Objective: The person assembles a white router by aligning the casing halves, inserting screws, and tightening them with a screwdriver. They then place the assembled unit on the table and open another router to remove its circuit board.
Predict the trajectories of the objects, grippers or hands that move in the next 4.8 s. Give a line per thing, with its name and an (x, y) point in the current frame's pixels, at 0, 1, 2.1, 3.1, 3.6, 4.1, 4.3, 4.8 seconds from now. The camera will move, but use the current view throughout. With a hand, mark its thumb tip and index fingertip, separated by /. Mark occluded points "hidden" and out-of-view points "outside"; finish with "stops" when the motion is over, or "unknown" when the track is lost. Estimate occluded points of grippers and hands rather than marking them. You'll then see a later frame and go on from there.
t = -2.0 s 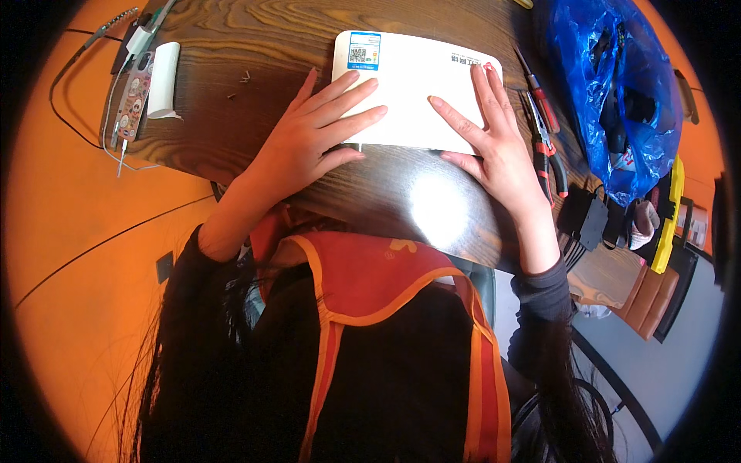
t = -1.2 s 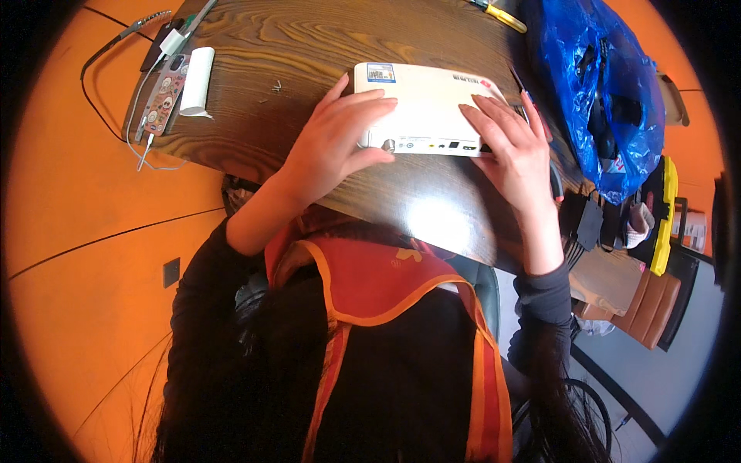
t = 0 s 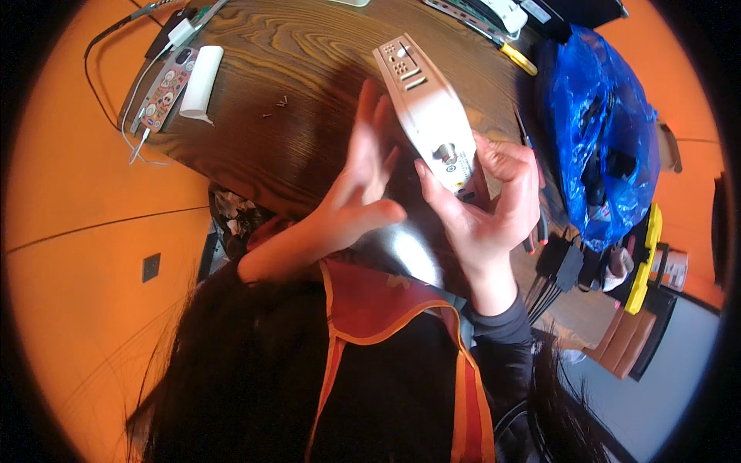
white router base with green circuit board: (431, 127) (432, 176) (419, 165) (405, 179) (422, 171) (419, 146) (412, 156) (422, 162)
white router top cover with blue sticker: (449, 122) (465, 164) (449, 151) (433, 172) (453, 162) (449, 158) (435, 176) (439, 182)
left hand: (405, 192)/(363, 83) (440, 240)/(448, 122) (420, 224)/(420, 80) (421, 225)/(419, 94) (423, 180)/(410, 93) (412, 148)/(383, 142) (404, 155)/(399, 135) (417, 170)/(411, 140)
right hand: (420, 167)/(478, 155) (430, 246)/(466, 103) (420, 240)/(455, 94) (471, 213)/(443, 92) (480, 147)/(451, 152) (478, 171)/(465, 145) (468, 179)/(461, 148) (500, 107)/(481, 110)

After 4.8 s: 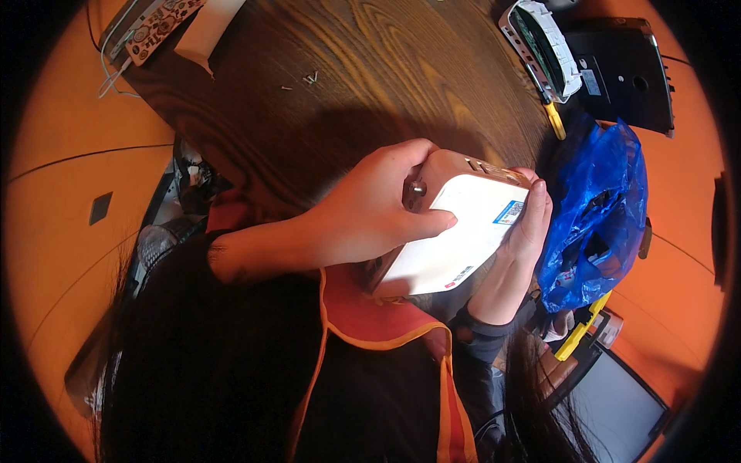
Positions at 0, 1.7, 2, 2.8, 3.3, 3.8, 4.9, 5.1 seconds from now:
white router base with green circuit board: (446, 206) (484, 155) (478, 159) (457, 189) (432, 182) (422, 189) (424, 203) (425, 211)
white router top cover with blue sticker: (457, 235) (477, 169) (479, 179) (430, 235) (412, 199) (409, 195) (450, 159) (442, 174)
left hand: (447, 224)/(446, 183) (404, 141)/(412, 98) (446, 163)/(436, 118) (383, 163)/(407, 146) (348, 169)/(383, 144) (310, 146)/(362, 123) (359, 165)/(364, 110) (320, 129)/(337, 91)
right hand: (536, 180)/(515, 170) (500, 229)/(516, 203) (501, 241)/(517, 207) (484, 231)/(502, 230) (463, 234)/(476, 228) (472, 250)/(490, 223) (465, 244)/(495, 222) (454, 264)/(497, 225)

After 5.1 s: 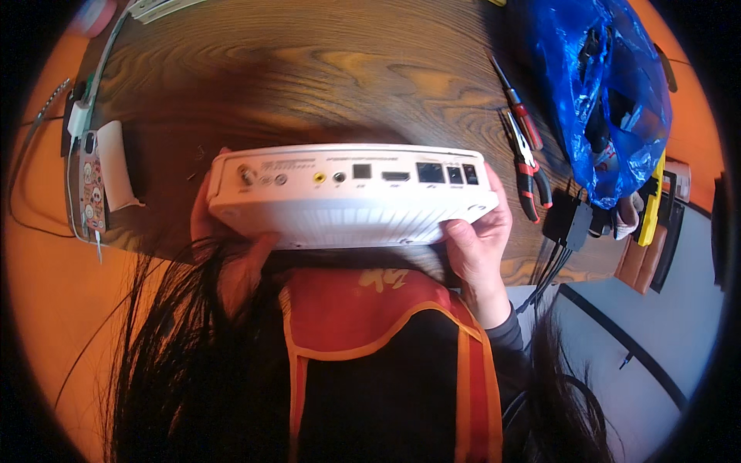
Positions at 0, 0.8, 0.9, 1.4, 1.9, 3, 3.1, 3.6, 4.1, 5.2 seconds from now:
white router base with green circuit board: (357, 203) (356, 214) (361, 209) (333, 189) (406, 118) (360, 63) (359, 62) (355, 53) (359, 58) (329, 118)
white router top cover with blue sticker: (353, 150) (358, 176) (362, 171) (393, 96) (443, 10) (385, 98) (378, 65) (378, 13) (368, 35) hidden
left hand: (218, 201)/(222, 148) (243, 225)/(210, 164) (254, 211)/(211, 145) (183, 194)/(385, 17) (268, 145)/outside (278, 62)/outside (272, 59)/outside (257, 55)/outside (263, 66)/outside (187, 145)/outside
right hand: (441, 229)/(476, 152) (436, 256)/(476, 179) (451, 249)/(489, 176) (501, 264)/(549, 281) (559, 281)/(589, 31) (516, 407)/outside (453, 325)/outside (441, 193)/outside (455, 246)/outside unknown

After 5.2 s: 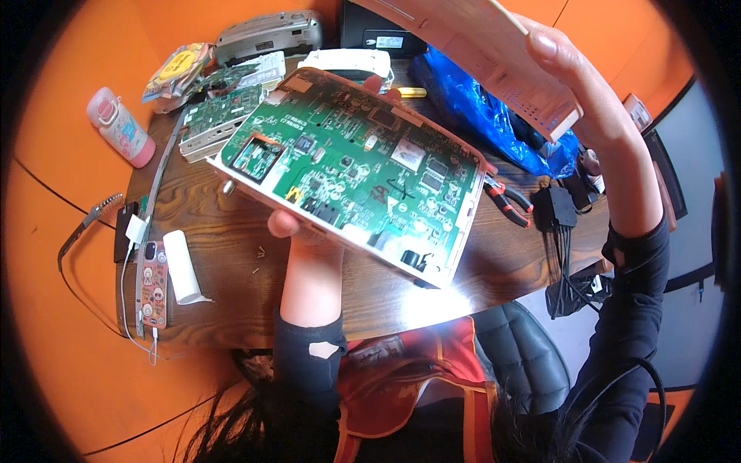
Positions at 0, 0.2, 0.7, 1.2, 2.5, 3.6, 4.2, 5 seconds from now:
white router base with green circuit board: (353, 171) (353, 178) (357, 187) (353, 200) (378, 152) (378, 150) stops
white router top cover with blue sticker: (475, 52) (481, 56) (441, 40) (434, 47) (351, 97) (367, 101) stops
left hand: (299, 174)/(323, 107) (272, 183)/(303, 116) (253, 177)/(326, 104) (255, 151)/(374, 91) (363, 150)/(341, 89) (361, 149)/(348, 88) (347, 147)/(345, 88) (347, 148)/(339, 89)
right hand: (529, 48)/(464, 9) (528, 56)/(458, 17) (529, 76)/(459, 36) (517, 84)/(456, 41) (442, 172)/(407, 87) (449, 145)/(409, 85) (438, 160)/(405, 102) (442, 151)/(408, 95)

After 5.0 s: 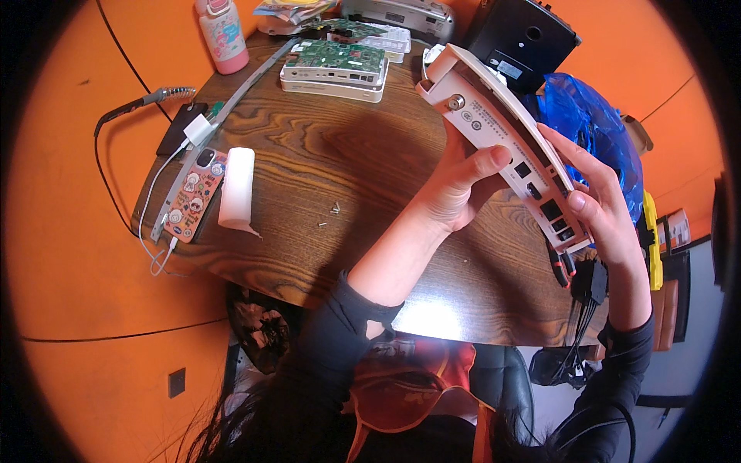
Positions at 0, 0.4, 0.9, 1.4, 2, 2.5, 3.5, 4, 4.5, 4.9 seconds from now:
white router base with green circuit board: (509, 162) (511, 164) (513, 164) (511, 166) (502, 163) (502, 167) (503, 168) (508, 174) (532, 212) (540, 225)
white router top cover with blue sticker: (519, 125) (526, 126) (526, 128) (524, 133) (528, 137) (537, 144) (536, 153) (531, 152) (551, 198) (561, 214)
left hand: (506, 154)/(484, 94) (509, 159)/(493, 99) (508, 157)/(493, 101) (509, 156)/(496, 106) (506, 154)/(515, 122) (504, 148)/(513, 117) (505, 143)/(508, 117) (513, 157)/(497, 119) (544, 205)/(515, 135) (552, 230)/(530, 148)
right hand: (575, 197)/(542, 132) (579, 187)/(547, 128) (582, 188)/(540, 135) (575, 199)/(543, 141) (581, 195)/(538, 142) (576, 190)/(536, 137) (570, 207)/(536, 149) (566, 227)/(540, 155) (589, 177)/(568, 130) (558, 182)/(531, 116)

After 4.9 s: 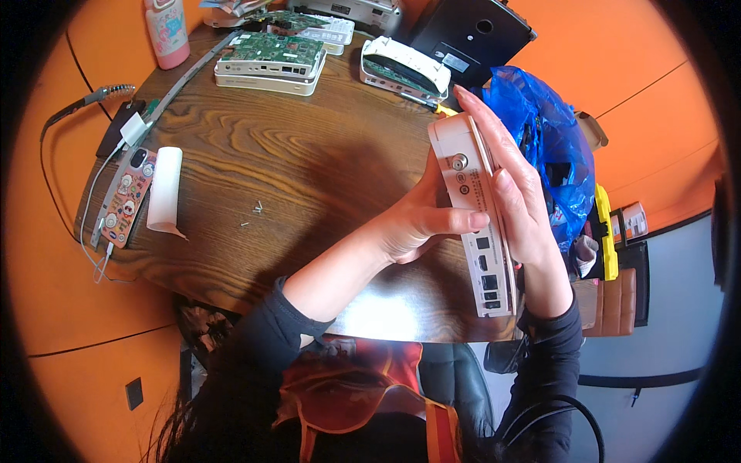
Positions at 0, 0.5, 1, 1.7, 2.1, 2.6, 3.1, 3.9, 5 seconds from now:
white router base with green circuit board: (475, 220) (453, 212) (425, 212) (401, 286) (413, 300) (384, 288) stops
white router top cover with blue sticker: (498, 208) (481, 198) (432, 204) (402, 300) (411, 317) (385, 338) hidden hidden hidden
left hand: (487, 225)/(467, 139) (463, 188)/(469, 159) (309, 198)/(376, 159) (337, 301)/(325, 268) (358, 318)/(341, 281) (318, 340)/(324, 338) (366, 300)/(358, 249) (372, 305)/(359, 247) (359, 341)/(375, 308)
right hand: (492, 174)/(463, 103) (565, 143)/(541, 88) (494, 246)/(480, 212) (454, 310)/(470, 263) (456, 315)/(469, 284) (454, 298)/(450, 287) (415, 222)/(410, 269) (473, 272)/(468, 297) (547, 211)/(536, 246)

